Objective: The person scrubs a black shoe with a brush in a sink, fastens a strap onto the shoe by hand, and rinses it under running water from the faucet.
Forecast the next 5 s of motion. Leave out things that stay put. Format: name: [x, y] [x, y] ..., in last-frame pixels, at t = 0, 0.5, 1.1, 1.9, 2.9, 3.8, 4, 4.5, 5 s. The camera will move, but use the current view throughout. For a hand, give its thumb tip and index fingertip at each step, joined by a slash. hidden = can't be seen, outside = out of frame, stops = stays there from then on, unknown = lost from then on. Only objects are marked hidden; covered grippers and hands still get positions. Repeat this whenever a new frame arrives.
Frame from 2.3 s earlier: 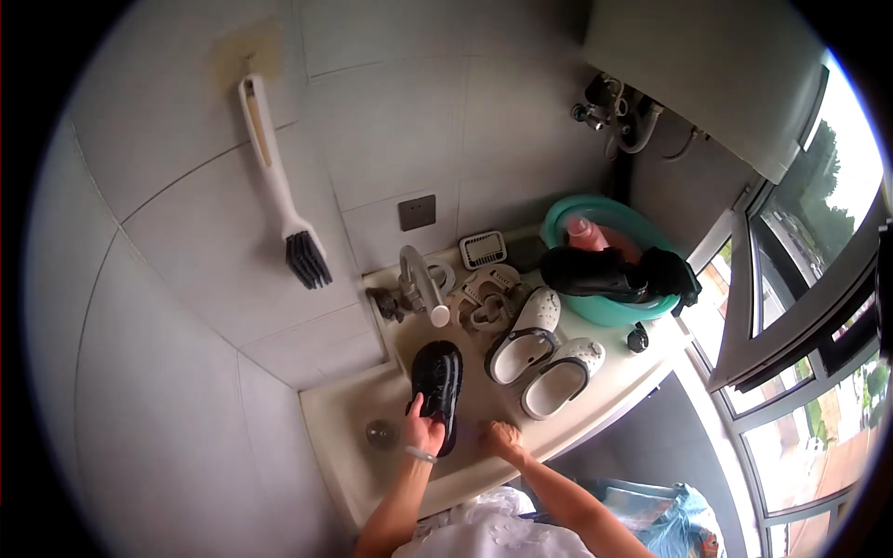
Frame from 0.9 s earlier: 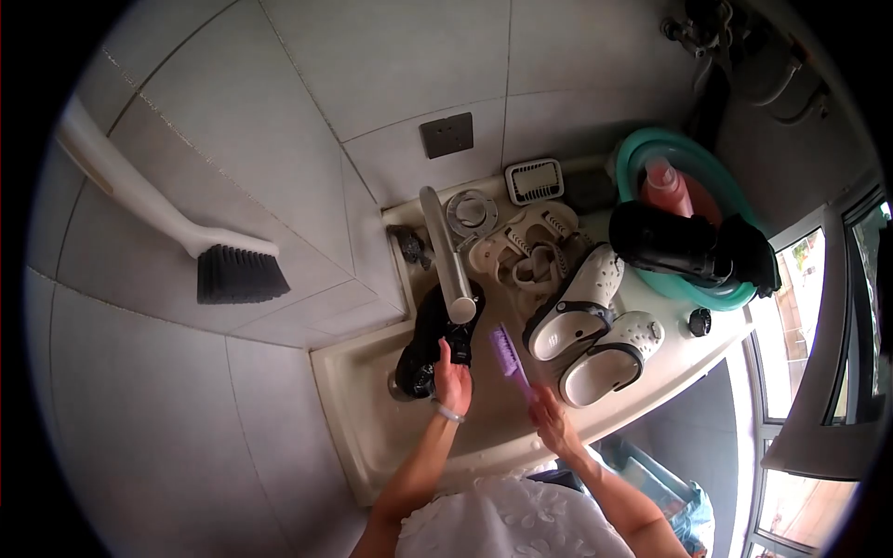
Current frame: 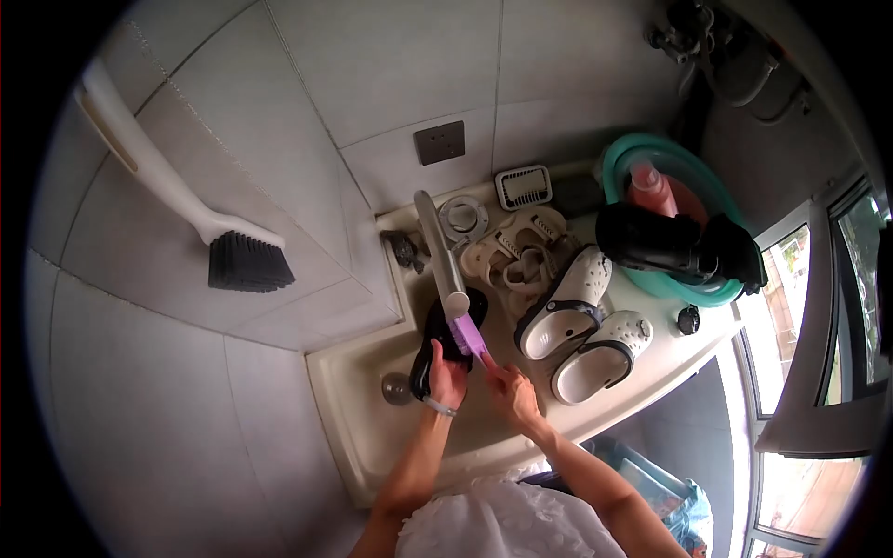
black clog shoe: [445, 343] [434, 344] [434, 351] [438, 365] [446, 351] [468, 335] [462, 332] [466, 350] [457, 357]
purple scrub brush: [477, 346] [477, 356] [475, 362] [484, 327] [484, 346] [485, 333] [477, 351] [480, 338] [506, 371]
left hand: [432, 338]/[457, 327] [442, 344]/[465, 343] [440, 344]/[465, 346] [448, 365]/[462, 360] [457, 337]/[470, 338] [471, 322]/[468, 318] [450, 310]/[459, 328] [460, 325]/[460, 350] [457, 328]/[448, 349]
right hand: [492, 379]/[486, 355] [499, 404]/[490, 378] [496, 408]/[489, 382] [488, 368]/[487, 366] [501, 390]/[498, 367] [494, 377]/[496, 355] [488, 391]/[490, 366] [487, 378]/[489, 355] [516, 411]/[513, 380]

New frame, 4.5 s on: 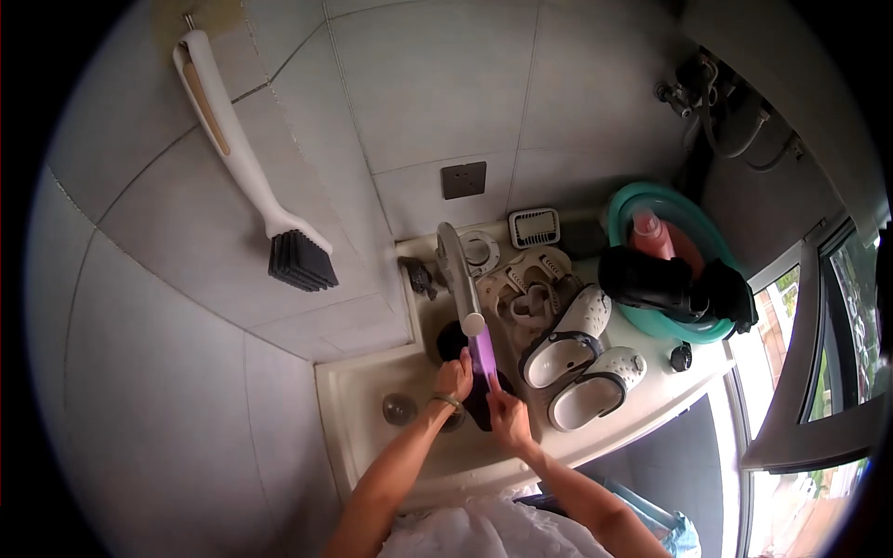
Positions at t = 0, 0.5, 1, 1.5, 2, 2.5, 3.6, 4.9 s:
black clog shoe: [470, 374] [462, 379] [459, 372] [446, 380] [435, 378] [441, 395] [463, 406] [472, 402]
purple scrub brush: [486, 363] [506, 394] [503, 382] stops
left hand: [467, 350]/[464, 374] [465, 352]/[453, 372] [472, 387]/[457, 383] [449, 408]/[447, 390] [461, 409]/[454, 393] [461, 437]/[462, 414] [459, 419]/[459, 414] [470, 419]/[472, 411]
right hand: [489, 400]/[493, 379] [514, 433]/[513, 404] [493, 328]/[489, 312] [468, 259]/[464, 271] [477, 328]/[479, 321] [461, 423]/[470, 393] [480, 421]/[476, 408] [487, 419]/[483, 408]

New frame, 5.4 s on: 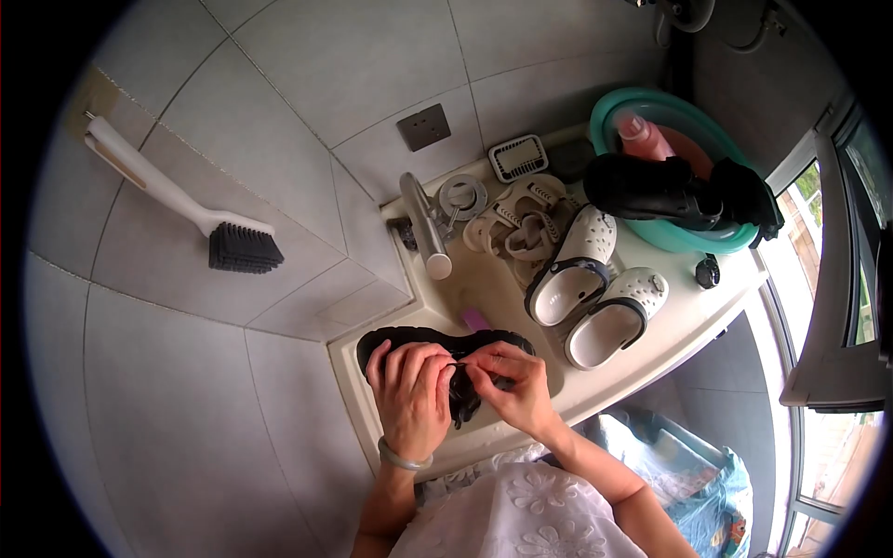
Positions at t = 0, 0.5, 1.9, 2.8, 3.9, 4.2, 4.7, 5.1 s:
black clog shoe: [451, 356] [439, 357] [435, 359] [440, 344] [475, 374] [507, 388] [517, 402] [516, 403]
left hand: [450, 369]/[448, 363] [448, 368]/[449, 360] [445, 361]/[444, 357] [421, 357]/[417, 360] [460, 383]/[456, 386] [485, 402]/[480, 397] [494, 425]/[492, 421] [491, 431]/[488, 424]
right hand: [474, 372]/[468, 361] [472, 372]/[466, 363] [467, 365]/[461, 361] [443, 384]/[451, 348] [480, 404]/[482, 377] [511, 422]/[507, 396] [514, 442]/[515, 417] [513, 443]/[512, 418]

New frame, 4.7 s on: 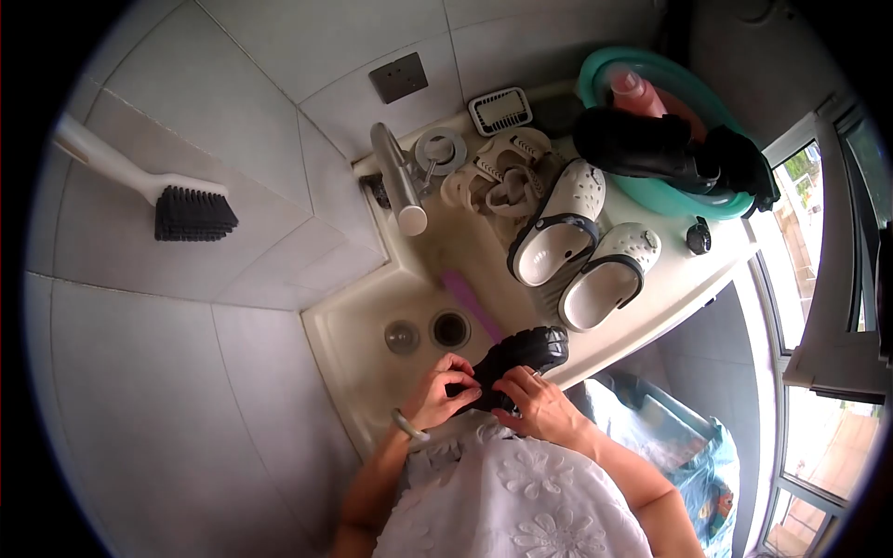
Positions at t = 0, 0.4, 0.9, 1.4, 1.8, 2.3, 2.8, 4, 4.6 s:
left hand: [478, 394]/[476, 389] [475, 400]/[472, 392] [480, 398]/[479, 388] [481, 403]/[484, 383] [485, 409]/[489, 387] [488, 410]/[490, 390] [465, 377]/[466, 372] [465, 372]/[464, 379] [483, 400]/[493, 366]
right hand: [500, 412]/[500, 386] [499, 413]/[497, 387] [500, 411]/[499, 389] [504, 413]/[505, 394] [504, 412]/[506, 395] [520, 402]/[513, 397] [490, 397]/[490, 373] [482, 393]/[491, 373] [514, 396]/[508, 382]

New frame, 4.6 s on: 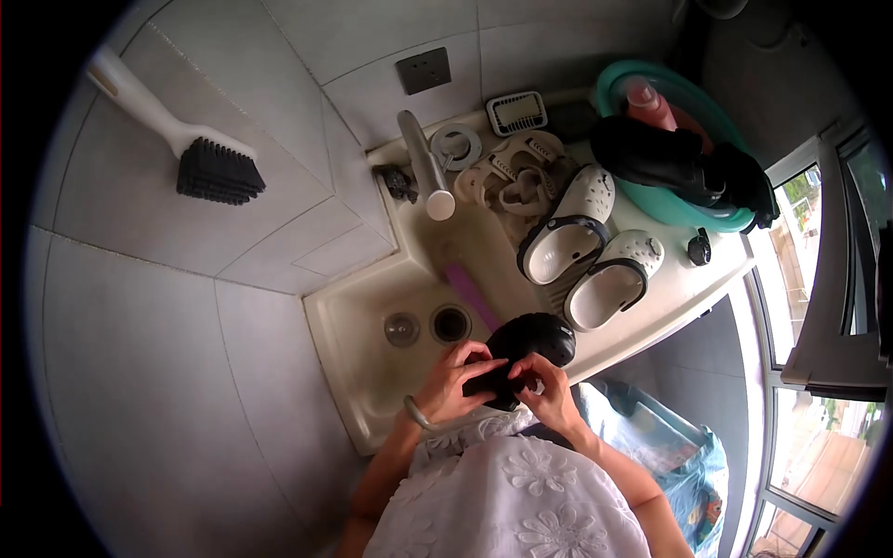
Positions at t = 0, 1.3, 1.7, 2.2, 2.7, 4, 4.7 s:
left hand: [489, 392]/[502, 358] [491, 392]/[499, 371] [489, 387]/[497, 366] [495, 387]/[492, 363] [504, 381]/[503, 367] [484, 379]/[490, 353] [482, 387]/[489, 335]
right hand: [521, 389]/[516, 375] [513, 389]/[517, 383] [512, 389]/[516, 383] [506, 387]/[512, 379] [494, 391]/[508, 373] [507, 374]/[508, 361] [499, 378]/[509, 367]

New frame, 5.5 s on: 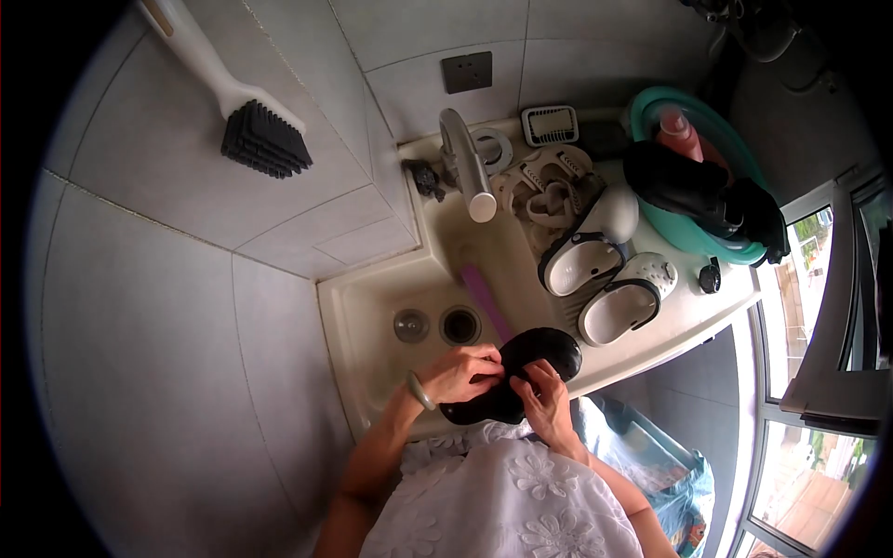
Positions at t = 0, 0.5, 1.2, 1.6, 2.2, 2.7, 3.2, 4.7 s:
black clog shoe: [512, 378] [511, 376] [512, 376] [513, 377] [514, 378] [516, 380] [522, 380] [438, 306]
left hand: [494, 383]/[499, 377] [497, 382]/[498, 372] [497, 375]/[497, 364] [499, 381]/[499, 376] [490, 372]/[497, 359] [496, 387]/[514, 364] [493, 389]/[499, 366] [407, 404]/[417, 349]
right hand: [517, 380]/[523, 379] [513, 385]/[518, 377] [508, 393]/[514, 370] [511, 392]/[518, 365] [515, 389]/[520, 369] [520, 393]/[526, 373] [530, 390]/[534, 373] [544, 365]/[547, 325]

